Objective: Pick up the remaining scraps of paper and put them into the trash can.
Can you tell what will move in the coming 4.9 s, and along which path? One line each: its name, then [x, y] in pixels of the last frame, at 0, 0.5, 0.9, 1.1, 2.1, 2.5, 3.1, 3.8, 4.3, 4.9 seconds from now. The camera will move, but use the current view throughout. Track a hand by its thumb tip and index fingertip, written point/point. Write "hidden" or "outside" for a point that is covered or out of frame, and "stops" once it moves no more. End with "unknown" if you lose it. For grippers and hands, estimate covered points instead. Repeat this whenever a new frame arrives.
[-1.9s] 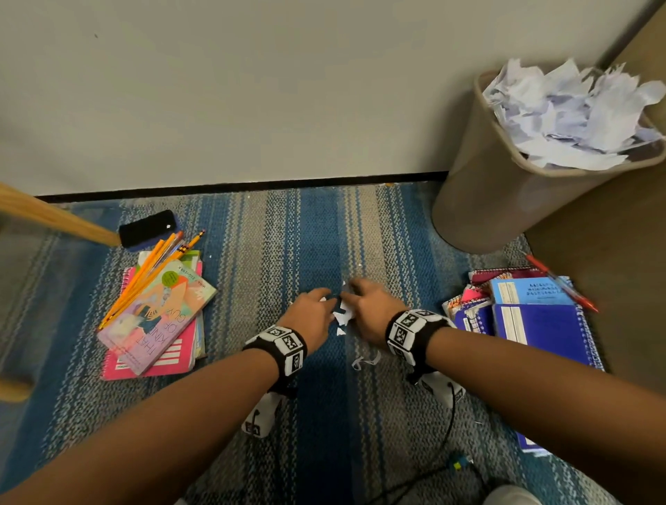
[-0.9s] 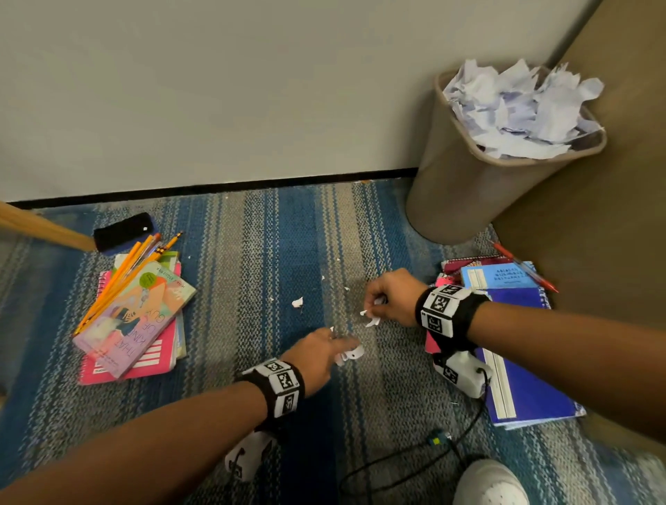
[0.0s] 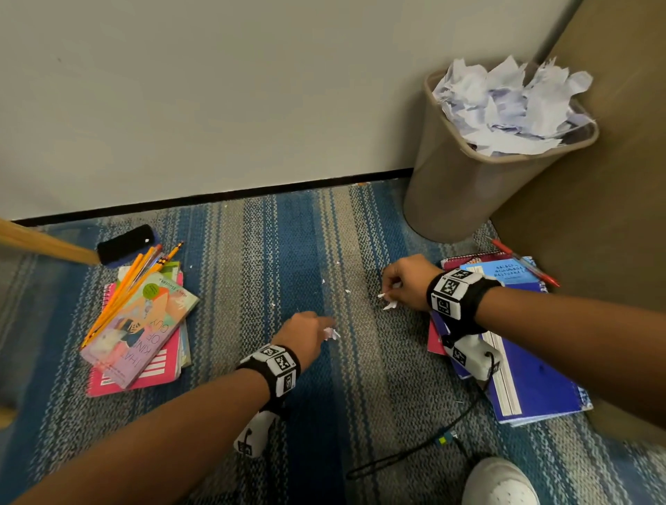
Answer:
small white paper scraps: [388, 303] [392, 216] [534, 48] [549, 48] hidden hidden hidden hidden hidden hidden
small white paper scraps: [331, 333] [353, 292] [517, 36] [530, 52] hidden hidden hidden hidden hidden hidden
black and blue whiteboard eraser: [127, 246] [127, 246] [127, 246] [127, 246] [127, 246] [127, 246] [127, 246] [127, 246] [127, 246] [145, 237]
left hand: [324, 330]/[332, 327] [343, 293]/[346, 294] [505, 20]/[508, 25] [528, 44]/[520, 38] [307, 228]/[310, 229] [325, 289]/[327, 282] [266, 280]/[271, 279] [244, 293]/[251, 286] [187, 253]/[192, 256] [136, 222]/[129, 229]
right hand: [391, 295]/[387, 298] [392, 210]/[391, 211] [536, 43]/[533, 49] [554, 38]/[548, 39] [370, 141]/[370, 143] [344, 292]/[344, 286] [343, 262]/[342, 261] [352, 259]/[348, 260] [366, 256]/[362, 260] [343, 268]/[343, 271]

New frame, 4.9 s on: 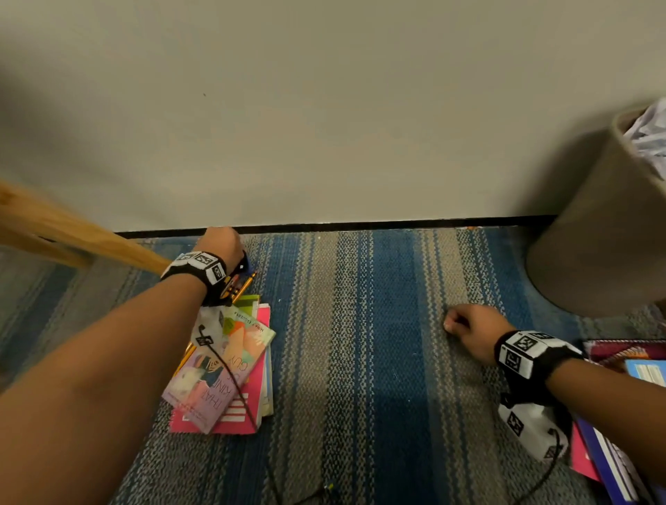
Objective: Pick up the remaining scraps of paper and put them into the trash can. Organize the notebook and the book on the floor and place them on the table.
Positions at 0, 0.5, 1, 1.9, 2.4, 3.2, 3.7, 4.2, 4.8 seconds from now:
black and blue whiteboard eraser: [239, 262] [244, 257] [280, 235] hidden hidden [309, 258] stops
red pen: outside outside outside outside outside outside [565, 326] [489, 311] [484, 294]
dark blue spiral notebook: outside outside outside outside outside outside [446, 399] [437, 390] [405, 351]
light blue spiral notebook: [647, 372] [647, 372] [647, 372] [647, 372] [647, 372] [660, 377] [492, 374] [428, 312] [483, 347]
light blue spiral notebook: hidden hidden hidden hidden hidden hidden [526, 473] [479, 474] [518, 437]
left hand: [236, 248]/[228, 254] [249, 267]/[239, 271] [255, 231]/[254, 231] outside outside [647, 425]/[583, 351] [440, 344]/[411, 315] [402, 317]/[361, 317] [366, 294]/[350, 290]
right hand: [449, 329]/[452, 334] [450, 328]/[454, 334] [477, 278]/[482, 288] outside outside [641, 430]/outside [543, 360]/[548, 332] [477, 388]/[490, 379] [526, 335]/[527, 343]

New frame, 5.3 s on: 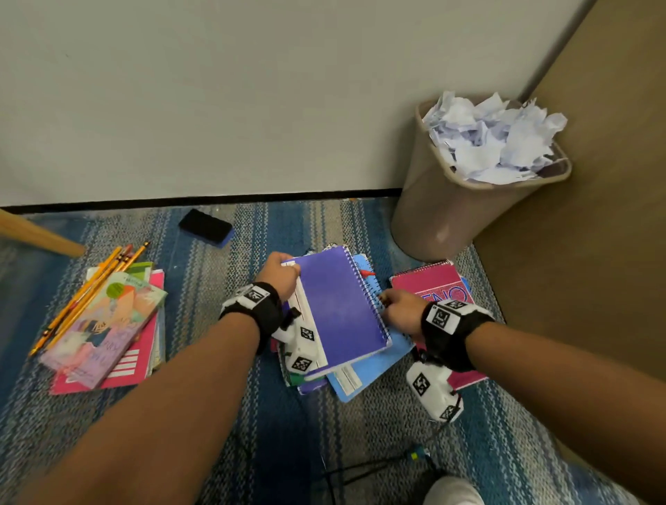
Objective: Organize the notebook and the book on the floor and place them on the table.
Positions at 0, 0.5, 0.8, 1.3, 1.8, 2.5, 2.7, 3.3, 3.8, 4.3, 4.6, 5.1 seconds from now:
red pen: [365, 273] [342, 250] [309, 238] [311, 244] [220, 249] [229, 265] stops
dark blue spiral notebook: [336, 310] [338, 328] [336, 311] [333, 317] [349, 315] [339, 250] [312, 280] [329, 253] [329, 230] [328, 200] [327, 178] [337, 256]
light blue spiral notebook: [373, 354] [340, 261] [301, 237] [295, 271] [323, 256] [326, 189] [282, 247] [315, 311] [313, 297] [327, 278] [334, 256] [340, 278]
light blue spiral notebook: [354, 384] hidden hidden hidden hidden hidden [343, 206] [311, 366] [293, 245] [341, 211] [337, 199] [341, 269]
green spiral notebook: [292, 375] [283, 347] [275, 327] [275, 327] [275, 327] [277, 295] [291, 318] [253, 287] [245, 313] [279, 278] [297, 260] [324, 232]
left hand: [296, 267]/[295, 263] [309, 289]/[294, 275] [303, 262]/[295, 212] [294, 255]/[296, 248] [240, 269]/[224, 272] [278, 271]/[259, 263] [269, 300]/[259, 289] [264, 290]/[256, 286] [285, 260]/[266, 268] [311, 255]/[293, 217] [309, 239]/[290, 197] [321, 284]/[300, 258]
right hand: [380, 316]/[373, 318] [350, 313]/[374, 284] [340, 289]/[335, 254] [342, 291]/[325, 254] [372, 296]/[367, 266] [371, 242]/[365, 215] [336, 267]/[326, 259] [372, 345]/[348, 317] [288, 312]/[286, 293] [345, 268]/[345, 255] [350, 255]/[358, 223] [351, 288]/[361, 264]

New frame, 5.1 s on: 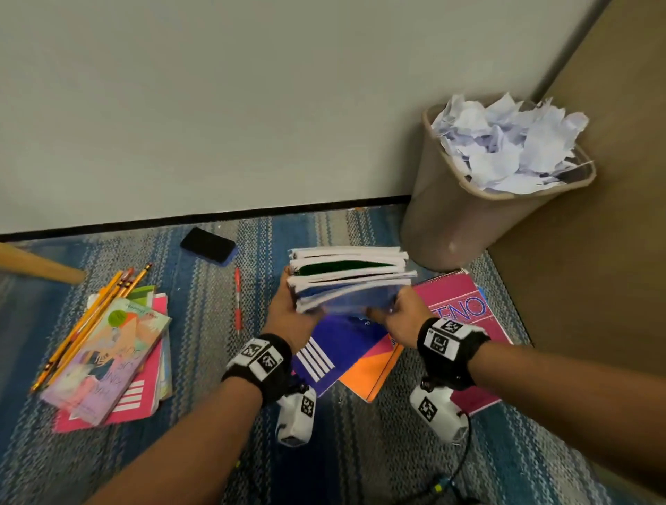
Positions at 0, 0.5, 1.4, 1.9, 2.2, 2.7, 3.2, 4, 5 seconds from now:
light blue spiral notebook: [352, 298] [401, 334] [407, 347] [385, 323] [412, 330] [416, 342] [402, 413] [403, 397] [403, 397]
green spiral notebook: [338, 267] hidden hidden hidden hidden hidden hidden [347, 459] [347, 459]
purple spiral notebook: [335, 349] [328, 334] [393, 423] [376, 405] [418, 414] hidden hidden hidden hidden
pink spiral notebook: [382, 346] [359, 339] [326, 329] hidden hidden hidden hidden hidden hidden
orange steno pad: [370, 372] [370, 372] [370, 372] [370, 372] [323, 324] [320, 332] [329, 313] stops
maroon steno pad: [465, 328] [465, 328] [465, 328] [465, 328] [465, 328] [465, 328] [465, 328] [470, 302] [310, 276]
bright blue spiral notebook: hidden hidden hidden hidden hidden hidden [430, 347] [451, 367] [190, 203]
left hand: [332, 304]/[308, 276] [319, 330]/[308, 294] [325, 305]/[314, 282] [349, 280]/[366, 293] [334, 290]/[323, 293] [286, 303]/[283, 279] [379, 348]/[350, 353] [371, 342]/[354, 327] [141, 204]/[137, 198]
right hand: [363, 306]/[372, 279] [408, 337]/[405, 320] [411, 340]/[409, 326] [393, 323]/[381, 312] [426, 333]/[404, 311] [427, 334]/[411, 322] [402, 393]/[394, 379] [477, 315]/[465, 294] [333, 285]/[344, 262]

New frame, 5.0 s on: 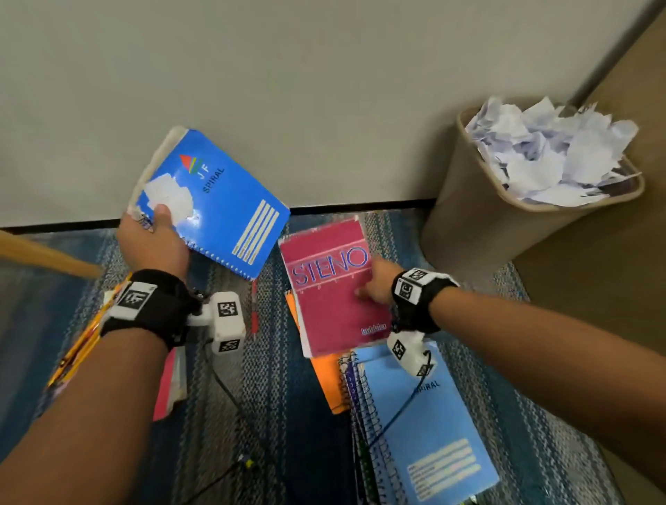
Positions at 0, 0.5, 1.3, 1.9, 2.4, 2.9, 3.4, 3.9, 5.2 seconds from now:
maroon steno pad: [335, 284] [326, 271] [376, 258] [403, 233] [401, 225] [394, 268] [398, 271] [398, 259] [408, 241]
bright blue spiral notebook: [211, 203] [248, 281] [280, 340] [273, 330] stops
torn white piece of paper: [169, 198] [209, 241] [231, 298] [355, 281] [382, 294] [361, 182] [575, 108] [573, 138] [573, 138]
left hand: [162, 203]/[157, 197] [203, 244]/[202, 241] [237, 312]/[221, 291] [347, 285]/[344, 274] [367, 287]/[370, 285] [363, 183]/[358, 183] [571, 108]/[577, 89] [342, 223]/[328, 230] [329, 262]/[338, 260]
right hand: [351, 291]/[363, 267] [339, 286]/[362, 263] [353, 299]/[356, 254] [413, 235]/[408, 227] [411, 264]/[406, 243] [397, 306]/[393, 296] [441, 322]/[432, 324] [377, 317]/[368, 276] [407, 287]/[401, 266]

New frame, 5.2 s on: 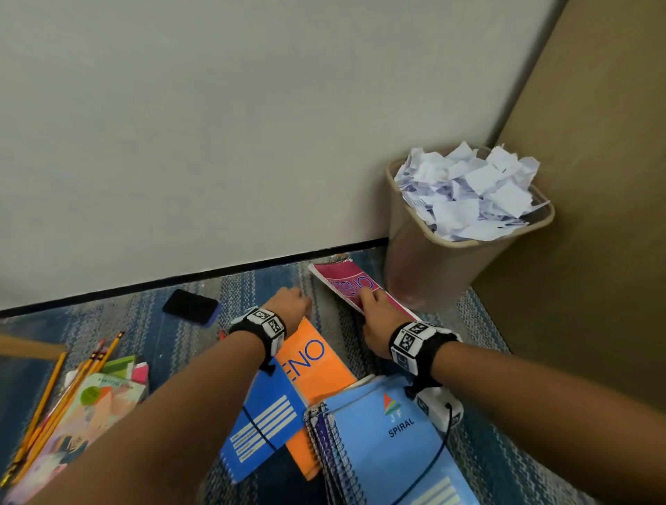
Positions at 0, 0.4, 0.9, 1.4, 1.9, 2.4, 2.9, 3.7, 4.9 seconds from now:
light blue spiral notebook: [395, 446] [395, 446] [395, 446] [395, 446] [395, 446] [395, 446] outside [439, 328] [498, 420]
maroon steno pad: [357, 286] [364, 317] [349, 322] [349, 322] [349, 322] [349, 322] [349, 322] [349, 322] [350, 308]
bright blue spiral notebook: [262, 416] [262, 416] [262, 416] [259, 398] [232, 347] [411, 446] [405, 453] [443, 363] [451, 390]
left hand: [295, 311]/[304, 308] [303, 270]/[308, 274] [438, 165]/[448, 155] [237, 353]/[208, 342] [200, 303]/[195, 289] [345, 422]/[309, 408] [387, 439]/[362, 410] [420, 395]/[376, 317] [312, 287]/[292, 278]
right hand: [371, 328]/[362, 307] [364, 339]/[366, 316] [420, 356]/[418, 357] [381, 354]/[377, 326] [364, 343]/[373, 339] [417, 449]/[421, 415] [410, 470]/[419, 405] [455, 368]/[445, 342] [449, 373]/[440, 356]

